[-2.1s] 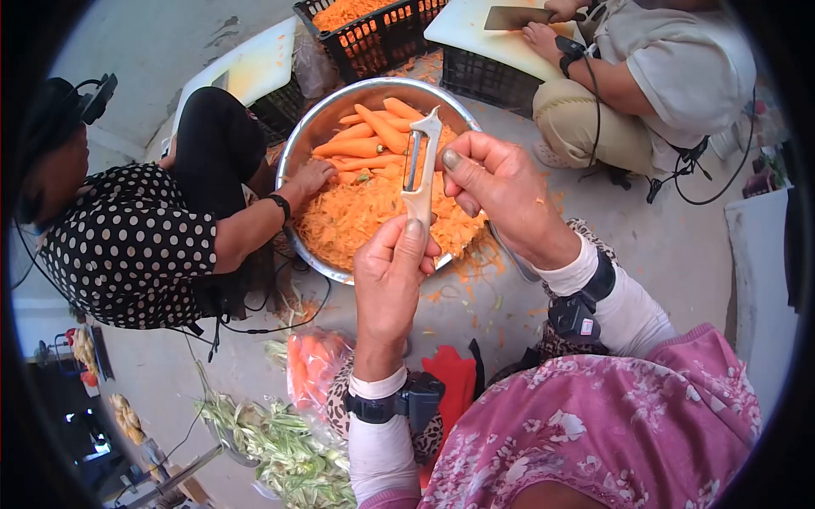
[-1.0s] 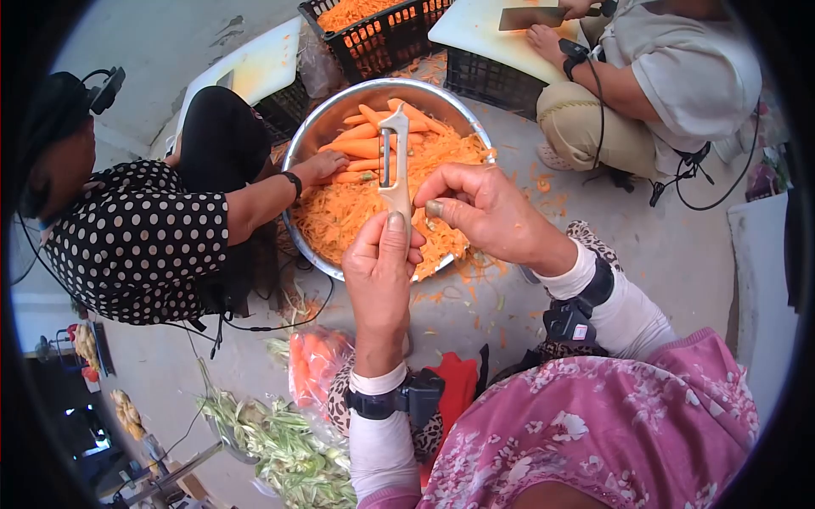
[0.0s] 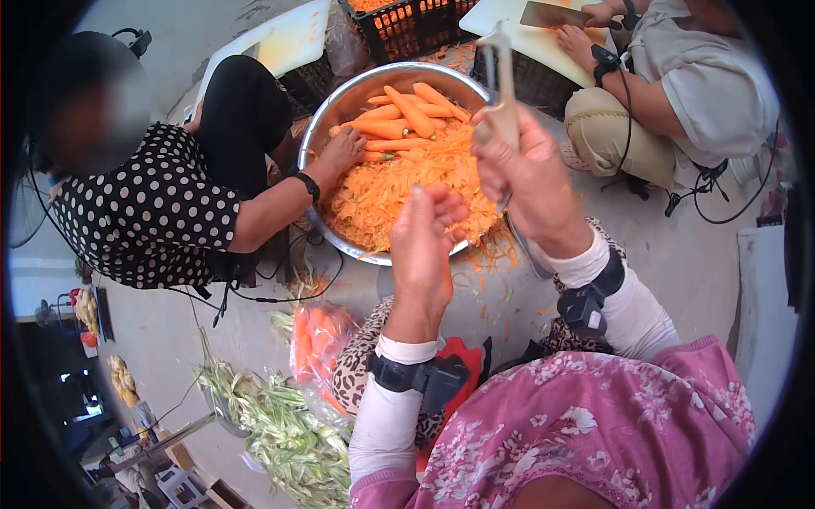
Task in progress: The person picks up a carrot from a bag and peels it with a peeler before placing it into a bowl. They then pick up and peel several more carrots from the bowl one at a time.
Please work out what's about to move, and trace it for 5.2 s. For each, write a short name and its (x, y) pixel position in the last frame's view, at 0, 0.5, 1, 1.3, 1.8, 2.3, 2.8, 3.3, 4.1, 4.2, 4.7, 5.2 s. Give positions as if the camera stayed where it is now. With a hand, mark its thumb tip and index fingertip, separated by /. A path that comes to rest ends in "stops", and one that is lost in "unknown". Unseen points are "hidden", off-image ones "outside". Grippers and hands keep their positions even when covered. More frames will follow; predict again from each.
beige vegetable peeler: (503, 115) (423, 184) (409, 177) (445, 157) (434, 169) (416, 180) (412, 191) (407, 197) (401, 212) (400, 215) (389, 207) (483, 128)
large cracked carrot: hidden hidden hidden hidden (337, 405) (330, 398) (340, 384) (335, 387) (325, 392) (326, 401) (290, 435) (458, 247)
left hand: (432, 188)/(456, 192) (382, 187)/(436, 163) (374, 187)/(434, 158) (358, 253)/(371, 235) (297, 383)/(302, 382) (338, 404)/(340, 403) (346, 395)/(331, 396) (342, 396)/(326, 393) (333, 398)/(321, 400) (332, 417)/(321, 419) (304, 453)/(300, 446) (400, 295)/(427, 279)
right hand: (492, 128)/(480, 119) (409, 202)/(417, 195) (417, 201)/(411, 175) (421, 172)/(411, 158) (420, 194)/(409, 179) (409, 205)/(399, 189) (407, 217)/(411, 210) (414, 221)/(417, 213) (412, 236)/(416, 222) (413, 240)/(416, 226) (397, 238)/(399, 230) (490, 134)/(447, 164)

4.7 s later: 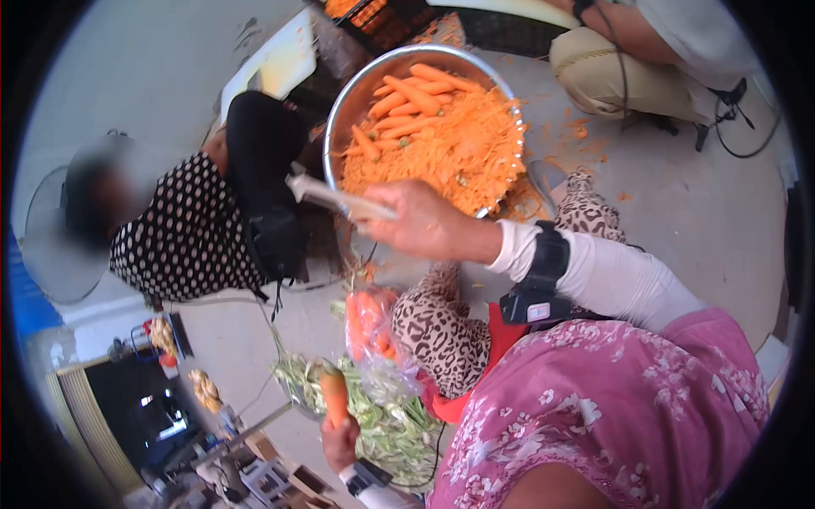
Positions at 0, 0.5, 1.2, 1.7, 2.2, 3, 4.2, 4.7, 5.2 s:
beige vegetable peeler: (357, 206) (385, 133) (421, 101) (384, 108) (376, 98) (401, 108) (376, 106) (382, 107) (385, 101)
large cracked carrot: (335, 402) (379, 235) (416, 193) (388, 186) (389, 178) (397, 193) (369, 198) (389, 188) (353, 185)
left hand: (347, 417)/(346, 411) (362, 275)/(400, 257) (378, 186)/(424, 180) (369, 181)/(393, 174) (349, 157)/(392, 152) (358, 171)/(411, 163) (335, 181)/(394, 166) (353, 173)/(413, 166) (321, 182)/(366, 164)
right hand: (365, 229)/(371, 221) (378, 142)/(372, 169) (413, 110)/(408, 132) (374, 114)/(375, 132) (365, 105)/(370, 121) (391, 105)/(383, 121) (364, 117)/(364, 117) (367, 135)/(376, 123) (383, 111)/(384, 115)

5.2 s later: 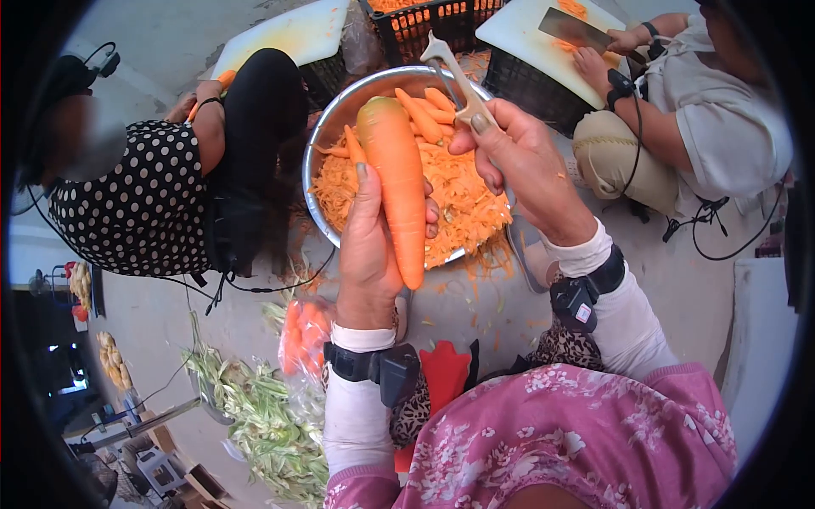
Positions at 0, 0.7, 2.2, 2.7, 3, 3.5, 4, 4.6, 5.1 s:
beige vegetable peeler: (474, 109) (435, 168) (430, 165) (476, 111) (445, 136) (449, 130) (434, 164) (431, 194) (425, 184)
large cracked carrot: (397, 186) (378, 197) (378, 204) (381, 201) (393, 201) (403, 194) (376, 198) (378, 191) (373, 197)
left hand: (355, 168)/(412, 167) (331, 173)/(386, 163) (339, 175)/(397, 185) (339, 174)/(398, 186) (368, 175)/(398, 169) (393, 176)/(402, 166) (336, 177)/(388, 175) stops
right hand: (474, 119)/(458, 123) (449, 187)/(437, 172) (444, 174)/(445, 158) (472, 122)/(479, 118) (431, 161)/(425, 148) (449, 163)/(434, 149) (439, 184)/(446, 183) (445, 206)/(454, 196) (444, 203)/(440, 191)

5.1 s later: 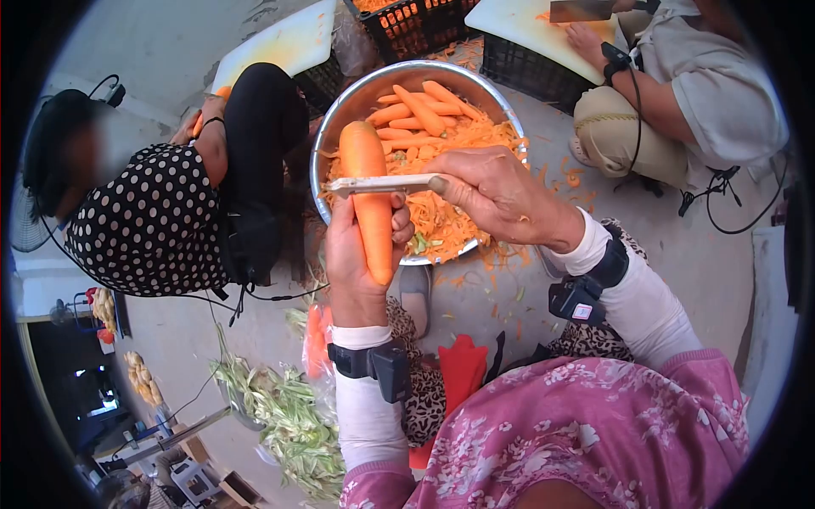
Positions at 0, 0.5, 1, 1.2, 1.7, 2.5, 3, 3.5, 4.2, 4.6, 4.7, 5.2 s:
beige vegetable peeler: (414, 183) (403, 214) (445, 123) (449, 106) (407, 190) (444, 127) (458, 119) (396, 214) (441, 120) (420, 129) (422, 131) (433, 125)
large cracked carrot: (369, 200) (363, 200) (385, 206) (364, 203) (366, 202) (377, 201) (392, 199) (356, 194) (370, 208) (380, 197) (397, 197) (380, 200)
left hand: (333, 184)/(381, 180) (320, 185)/(371, 180) (343, 192)/(398, 195) (321, 190)/(387, 209) (332, 190)/(382, 186) (337, 188)/(396, 197) (354, 190)/(403, 186) (312, 187)/(366, 174) (332, 197)/(393, 198) (346, 187)/(390, 184) (376, 182)/(390, 166) (345, 191)/(393, 191)
right hand: (434, 200)/(430, 188) (429, 223)/(415, 206) (445, 134)/(437, 128) (459, 117)/(456, 119) (430, 204)/(417, 181) (458, 142)/(445, 124) (471, 132)/(453, 112) (422, 225)/(398, 198) (447, 133)/(439, 122) (410, 158)/(409, 143) (409, 159)/(409, 147) (438, 138)/(443, 118)

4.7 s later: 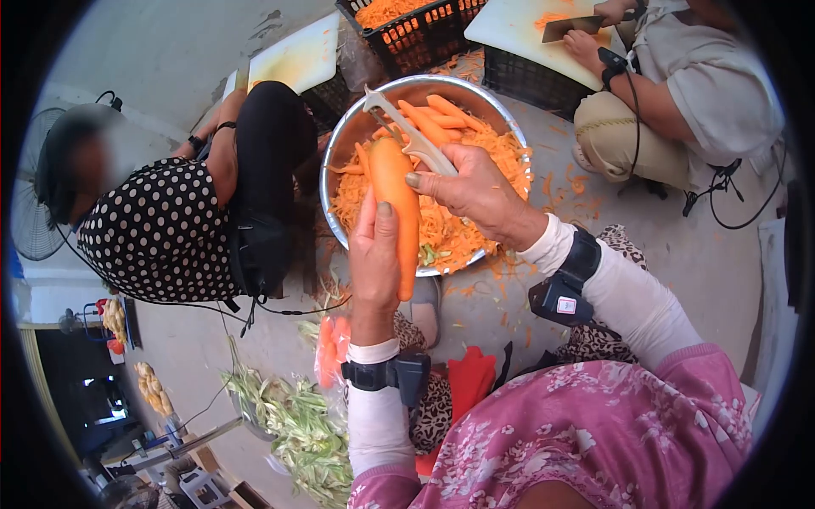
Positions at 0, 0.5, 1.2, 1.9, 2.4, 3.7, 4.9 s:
beige vegetable peeler: (422, 149) (432, 142) (422, 183) (407, 190) (431, 134) (422, 141) (438, 144)
large cracked carrot: (400, 213) (384, 216) (379, 228) (368, 219) (373, 218) (397, 206) (384, 218)
left hand: (379, 198)/(393, 182) (351, 207)/(396, 207) (339, 213)/(397, 217) (327, 208)/(377, 206) (333, 209)/(386, 207) (380, 196)/(392, 183) (343, 205)/(394, 217)
right hand: (410, 176)/(410, 164) (437, 154)/(442, 134) (437, 194)/(430, 199) (429, 200)/(425, 186) (442, 148)/(444, 143) (420, 168)/(415, 164) (442, 156)/(450, 150)

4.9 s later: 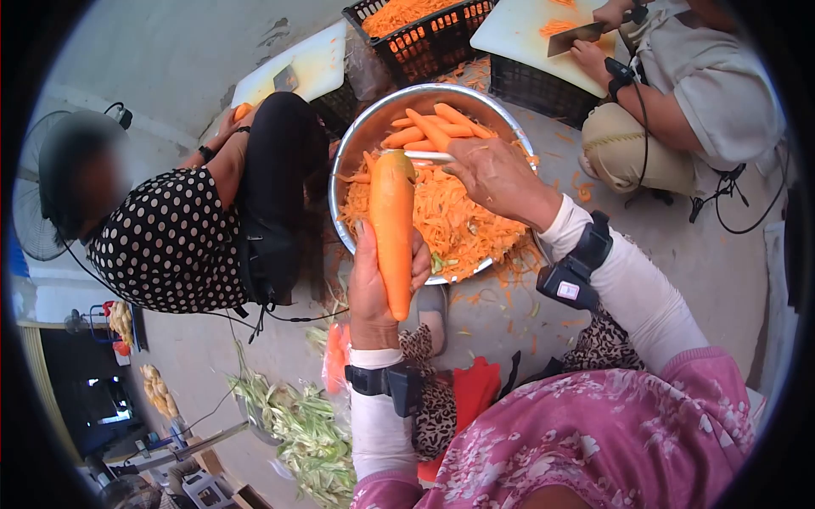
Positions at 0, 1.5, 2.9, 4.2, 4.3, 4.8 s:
beige vegetable peeler: (446, 157) (431, 166) (425, 236) (437, 162) (437, 162) (444, 150)
large cracked carrot: (392, 230) (386, 226) (378, 225) (403, 201) (403, 203) (383, 222)
left hand: (352, 217)/(403, 230) (349, 214)/(397, 212) (340, 216)/(394, 197) (421, 207)/(401, 177) (419, 207)/(400, 178) (347, 214)/(392, 203)
right hand: (449, 168)/(457, 162) (433, 179)/(434, 180) (441, 246)/(445, 234) (427, 187)/(428, 189) (426, 188)/(427, 189) (434, 170)/(433, 169)

